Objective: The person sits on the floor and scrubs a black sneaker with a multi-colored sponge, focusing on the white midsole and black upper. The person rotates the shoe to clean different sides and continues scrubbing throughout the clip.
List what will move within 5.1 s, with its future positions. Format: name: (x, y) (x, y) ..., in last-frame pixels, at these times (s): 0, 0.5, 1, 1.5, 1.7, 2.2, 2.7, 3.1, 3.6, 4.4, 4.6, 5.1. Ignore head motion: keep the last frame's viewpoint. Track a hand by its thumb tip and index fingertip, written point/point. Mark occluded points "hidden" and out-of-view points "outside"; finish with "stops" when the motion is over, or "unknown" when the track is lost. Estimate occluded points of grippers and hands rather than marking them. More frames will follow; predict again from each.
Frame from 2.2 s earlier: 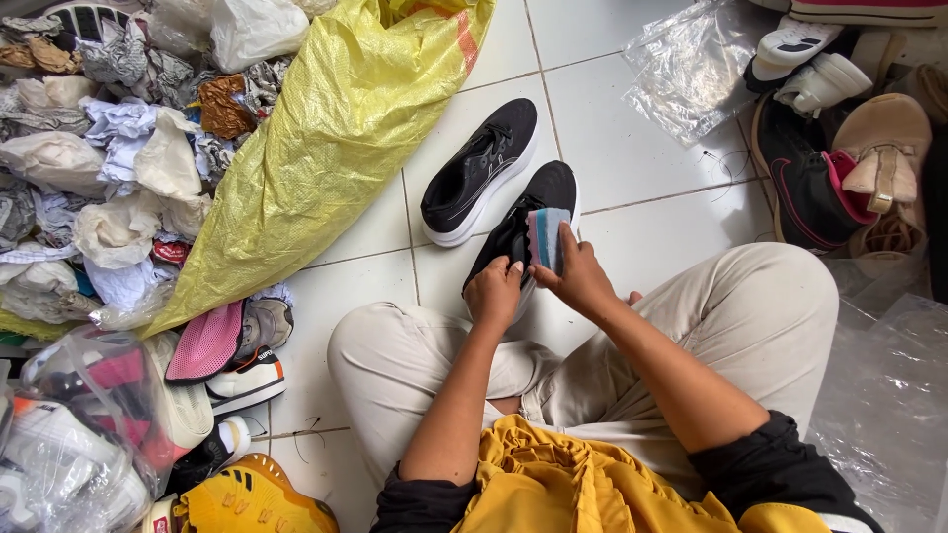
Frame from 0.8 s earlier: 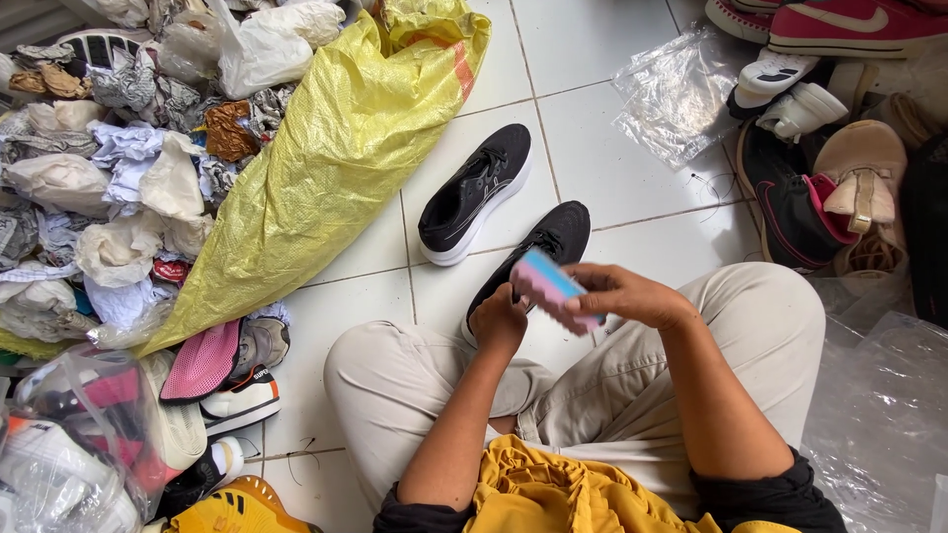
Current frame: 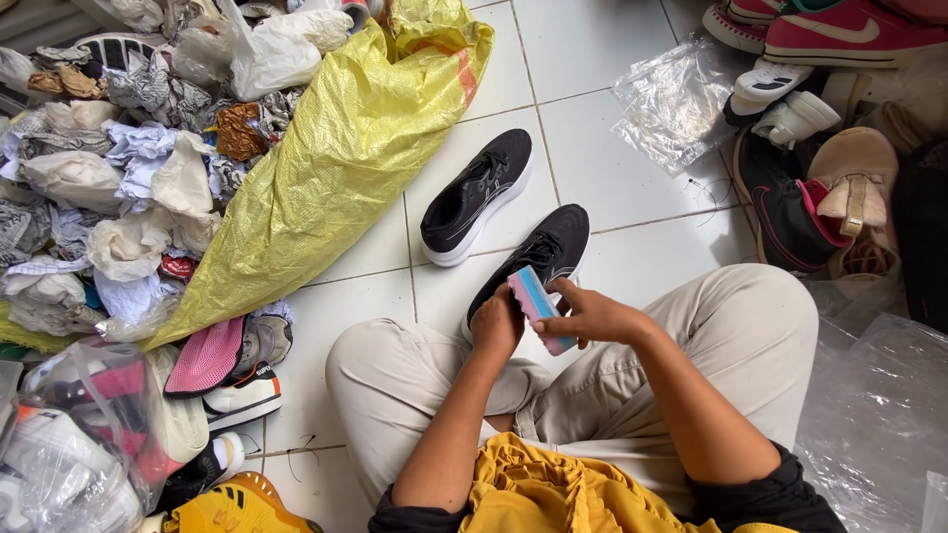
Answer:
black sneaker with white midsole: (533, 268) (531, 277) (528, 279) (530, 269) (528, 266) (515, 265) (513, 261) (504, 265) stops
blue and pink layered sponge: (539, 309) (593, 229) (581, 227) (555, 255) (528, 275) (595, 224) (536, 263) (565, 231) (581, 234) (526, 256) (514, 275) (560, 233)
left hand: (516, 310)/(511, 294) (495, 305)/(461, 294) (493, 296)/(495, 271) (497, 297)/(507, 274) (492, 294)/(492, 269) (476, 290)/(461, 266) (471, 291)/(456, 268) (454, 290)/(449, 273) (530, 283)/(542, 264) (490, 271)/(487, 270) (488, 277)/(489, 270) (495, 270)/(493, 273)
right hand: (537, 325)/(547, 294) (582, 227)/(607, 219) (571, 252)/(598, 216) (550, 285)/(566, 245) (526, 306)/(539, 262) (580, 245)/(613, 221) (534, 302)/(551, 252) (553, 248)/(580, 224) (561, 244)/(603, 233) (518, 280)/(537, 241) (509, 306)/(521, 258) (547, 251)/(572, 219)

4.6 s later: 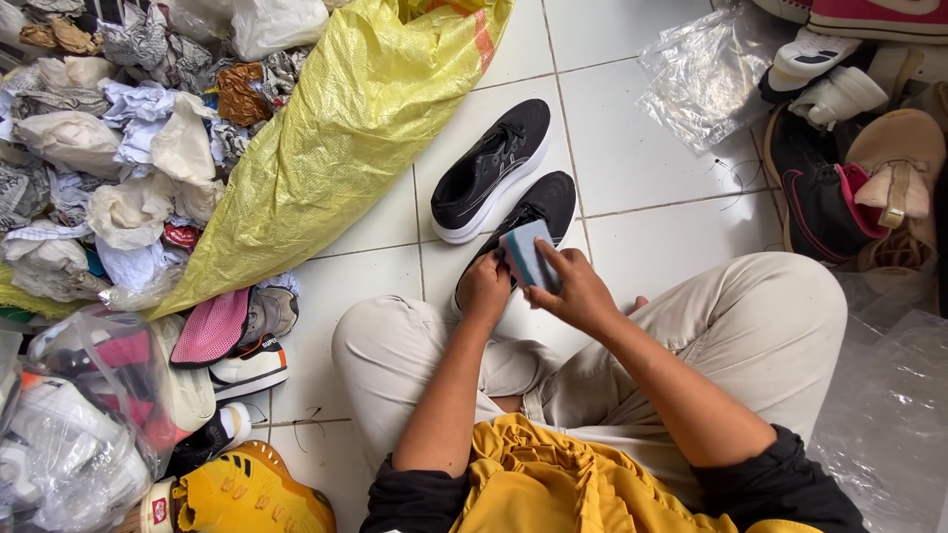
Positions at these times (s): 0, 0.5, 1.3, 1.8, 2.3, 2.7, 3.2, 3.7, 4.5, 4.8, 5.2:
black sneaker with white midsole: (518, 237) (520, 240) (524, 237) (520, 236) (517, 237) (518, 245) (524, 239) (529, 236) (542, 236) (553, 242) (548, 233)
blue and pink layered sponge: (530, 258) (580, 213) (523, 270) (531, 243) (540, 244) (592, 215) (557, 245) (524, 315) (608, 177) (607, 179) (577, 206)
left hand: (502, 257)/(503, 250) (510, 251)/(507, 254) (496, 264)/(500, 268) (512, 261)/(506, 261) (516, 258)/(502, 248) (492, 291)/(442, 252) (515, 284)/(478, 262) (502, 278)/(476, 265) (544, 292)/(524, 258) (552, 288)/(562, 271) (541, 282)/(554, 267)
right hand: (524, 290)/(539, 240) (566, 232)/(594, 199) (525, 304)/(530, 253) (536, 276)/(538, 230) (555, 268)/(551, 220) (582, 214)/(613, 205) (543, 247)/(573, 229) (514, 330)/(535, 296) (601, 196)/(623, 164) (599, 206)/(615, 172) (581, 237)/(586, 199)

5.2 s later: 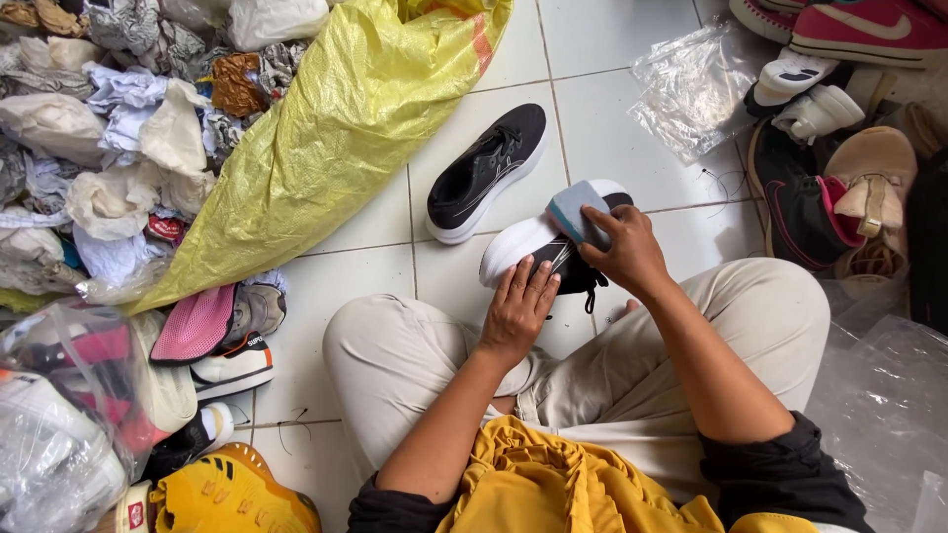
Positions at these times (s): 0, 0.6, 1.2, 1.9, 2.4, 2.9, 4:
black sneaker with white midsole: (552, 241) (548, 254) (558, 242) (552, 245) (556, 242) (542, 239) (525, 226)
blue and pink layered sponge: (579, 215) (596, 209) (552, 233) (580, 206) (649, 204) (629, 207) (621, 219)
left hand: (544, 291)/(557, 275) (545, 293)/(555, 281) (547, 294)/(557, 291) (545, 298)/(553, 285) (540, 297)/(551, 282) (515, 288)/(531, 268) (506, 287)/(482, 256)
right hand: (582, 246)/(588, 209) (604, 231)/(605, 199) (565, 258)/(562, 225) (580, 238)/(585, 198) (635, 223)/(658, 206) (621, 232)/(634, 204) (624, 228)/(637, 208)

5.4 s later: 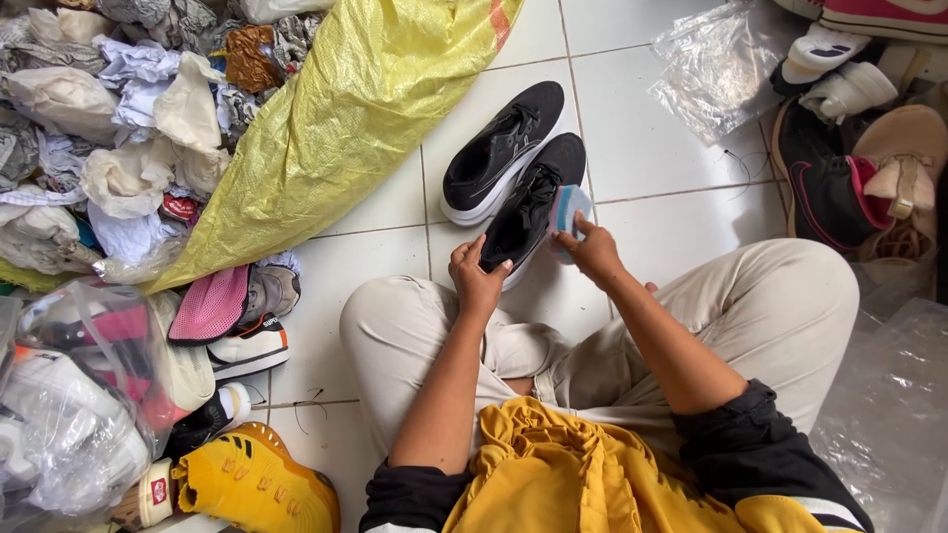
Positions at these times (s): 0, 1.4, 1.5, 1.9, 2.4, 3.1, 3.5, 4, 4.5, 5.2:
black sneaker with white midsole: (533, 209) (549, 222) (550, 219) (548, 219) (548, 217) (547, 218) (548, 213) (545, 221) (547, 214) (545, 223)
blue and pink layered sponge: (569, 222) (584, 259) (556, 279) (552, 333) (557, 297) (536, 248) (541, 277) (548, 213) (541, 259) (555, 229)
left hand: (509, 263)/(482, 235) (540, 312)/(546, 261) (532, 303)/(527, 234) (520, 299)/(518, 235) (523, 298)/(496, 235) (546, 299)/(518, 263) (542, 299)/(521, 263) (544, 297)/(511, 254) (542, 300)/(516, 266) (546, 300)/(513, 255)
right hand: (555, 231)/(574, 214) (593, 291)/(608, 237) (564, 323)/(571, 258) (582, 363)/(554, 320) (576, 335)/(564, 284) (566, 267)/(530, 239) (567, 308)/(541, 264) (571, 250)/(548, 204) (576, 289)/(542, 251) (575, 262)/(559, 212)

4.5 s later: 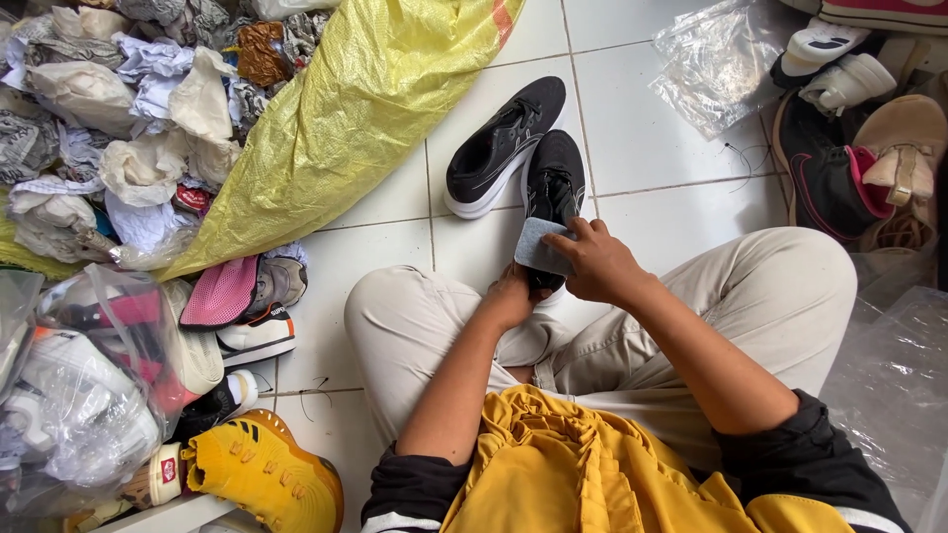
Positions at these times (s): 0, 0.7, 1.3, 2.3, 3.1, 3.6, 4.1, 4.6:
blue and pink layered sponge: (547, 247) (560, 216) (535, 245) (548, 187) (538, 227) (531, 251) (535, 224) (534, 265)
left hand: (547, 290)/(521, 257) (551, 289)/(519, 245) (564, 287)/(542, 264) (532, 264)/(514, 210) (536, 271)/(502, 238) (533, 269)/(503, 238) (531, 265)/(502, 240) (506, 279)/(496, 243)
right hand: (581, 278)/(547, 239) (580, 249)/(565, 200) (568, 274)/(542, 235) (571, 220)/(553, 182) (563, 261)/(543, 221) (547, 279)/(534, 236) (562, 253)/(541, 221) (562, 296)/(534, 260)

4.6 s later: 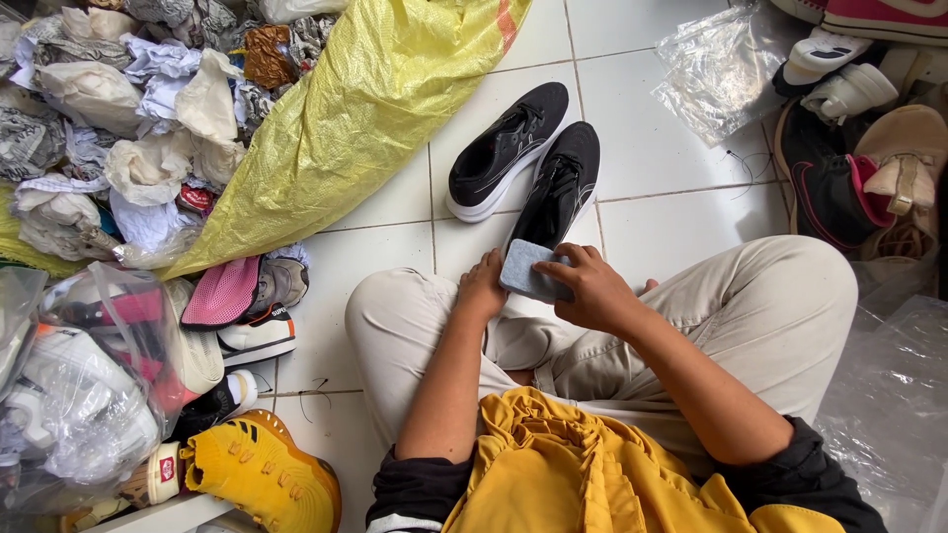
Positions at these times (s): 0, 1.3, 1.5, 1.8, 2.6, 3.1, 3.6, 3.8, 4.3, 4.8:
black sneaker with white midsole: (555, 197) (558, 201) (562, 201) (555, 198) (544, 204) (543, 213) (536, 216) (540, 218) (528, 213) (534, 222)
blue and pink layered sponge: (535, 271) (555, 294) (575, 266) (560, 251) (622, 238) (569, 224) (613, 171) (631, 168) (550, 199) (617, 171)
left hand: (507, 284)/(497, 248) (525, 265)/(523, 247) (535, 256)/(528, 245) (518, 235)/(516, 246) (507, 234)/(506, 247) (499, 239)/(498, 246) (473, 240)/(476, 240) (471, 243)/(473, 236) (456, 233)/(447, 214) (465, 226)/(466, 218)
right hand: (562, 303)/(535, 266) (589, 312)/(555, 285) (613, 295)/(583, 247) (565, 293)/(572, 246) (637, 269)/(627, 234) (595, 245)/(572, 212) (621, 208)/(621, 163) (631, 207)/(641, 161) (576, 215)/(552, 185) (617, 205)/(632, 164)

